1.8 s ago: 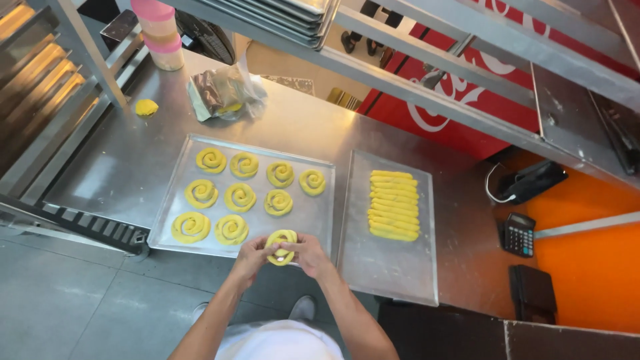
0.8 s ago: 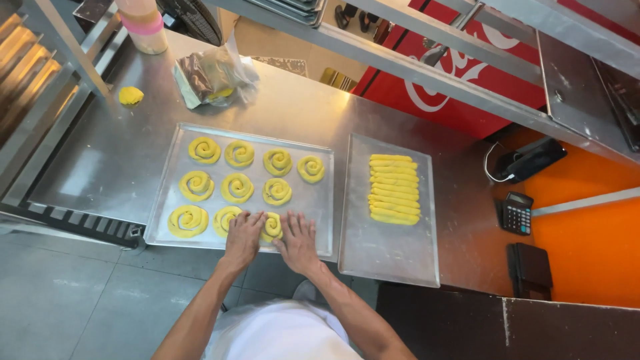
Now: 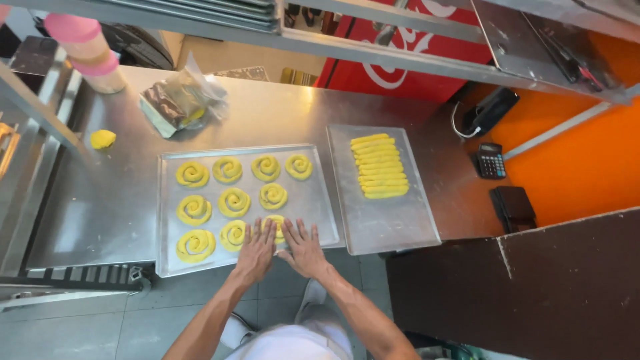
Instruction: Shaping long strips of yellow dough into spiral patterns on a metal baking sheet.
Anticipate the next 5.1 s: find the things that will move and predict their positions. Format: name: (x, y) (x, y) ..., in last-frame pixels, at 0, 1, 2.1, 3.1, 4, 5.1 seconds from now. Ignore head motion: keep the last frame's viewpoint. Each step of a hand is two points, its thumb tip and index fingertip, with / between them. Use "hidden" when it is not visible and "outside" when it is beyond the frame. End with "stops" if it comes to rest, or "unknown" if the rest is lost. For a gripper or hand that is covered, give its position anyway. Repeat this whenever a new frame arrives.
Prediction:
yellow dough strip: (386, 195) (401, 195) (429, 243) (541, 247) (459, 238) (426, 235)
left hand: (270, 248)/(275, 224) (371, 195)/(362, 197) (408, 235)/(410, 225) (448, 240)/(444, 220) (356, 238)/(363, 232) (335, 221)/(343, 214)
right hand: (278, 254)/(281, 227) (404, 196)/(408, 192) (420, 235)/(418, 228) (557, 225)/(552, 216) (515, 224)/(512, 219) (472, 219)/(469, 217)

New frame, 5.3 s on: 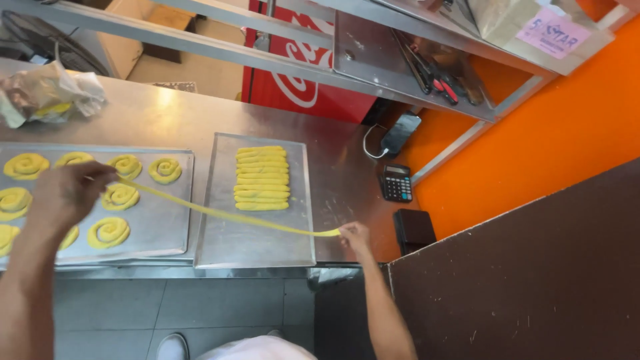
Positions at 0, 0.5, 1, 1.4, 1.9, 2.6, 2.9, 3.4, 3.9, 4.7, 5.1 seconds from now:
yellow dough strip: (225, 215) (189, 212) (48, 209) (95, 236) (172, 214) (172, 205) (161, 198) (158, 197) (162, 203) stops
left hand: (113, 176)/(114, 174) (146, 124)/(144, 102) (19, 167)/(30, 170) (95, 195)/(114, 237) (169, 206)/(174, 207) (169, 202)/(174, 186) (147, 201)/(159, 189) (142, 216)/(155, 196) (149, 216)/(158, 195) (242, 213)/(233, 214) (240, 210)/(246, 201)
right hand: (340, 229)/(342, 229) (259, 254)/(241, 230) (72, 219)/(78, 196) (66, 247)/(80, 235) (161, 208)/(166, 205) (157, 212)/(184, 201) (153, 199)/(166, 185) (153, 200)/(166, 185) (151, 219)/(162, 199) (284, 215)/(290, 212) (278, 219)/(283, 201)

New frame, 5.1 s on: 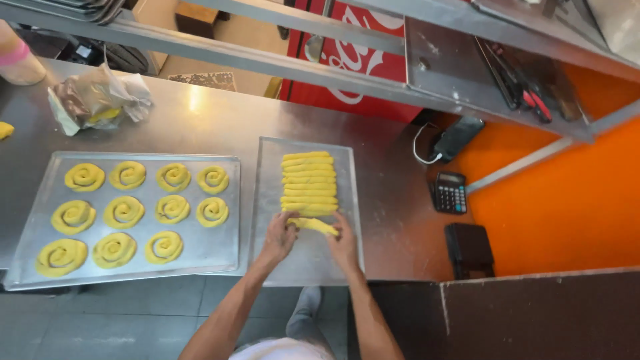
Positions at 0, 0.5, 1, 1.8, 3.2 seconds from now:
yellow dough strip: (313, 225) (298, 256) (319, 268) (300, 264) (300, 247)
left hand: (292, 226)/(298, 217) (283, 258)/(287, 247) (288, 273)/(292, 258) (250, 275)/(253, 265) (194, 249)/(201, 240)
right hand: (329, 235)/(335, 215) (308, 258)/(313, 247) (340, 268)/(341, 255) (349, 273)/(350, 264) (407, 245)/(405, 242)

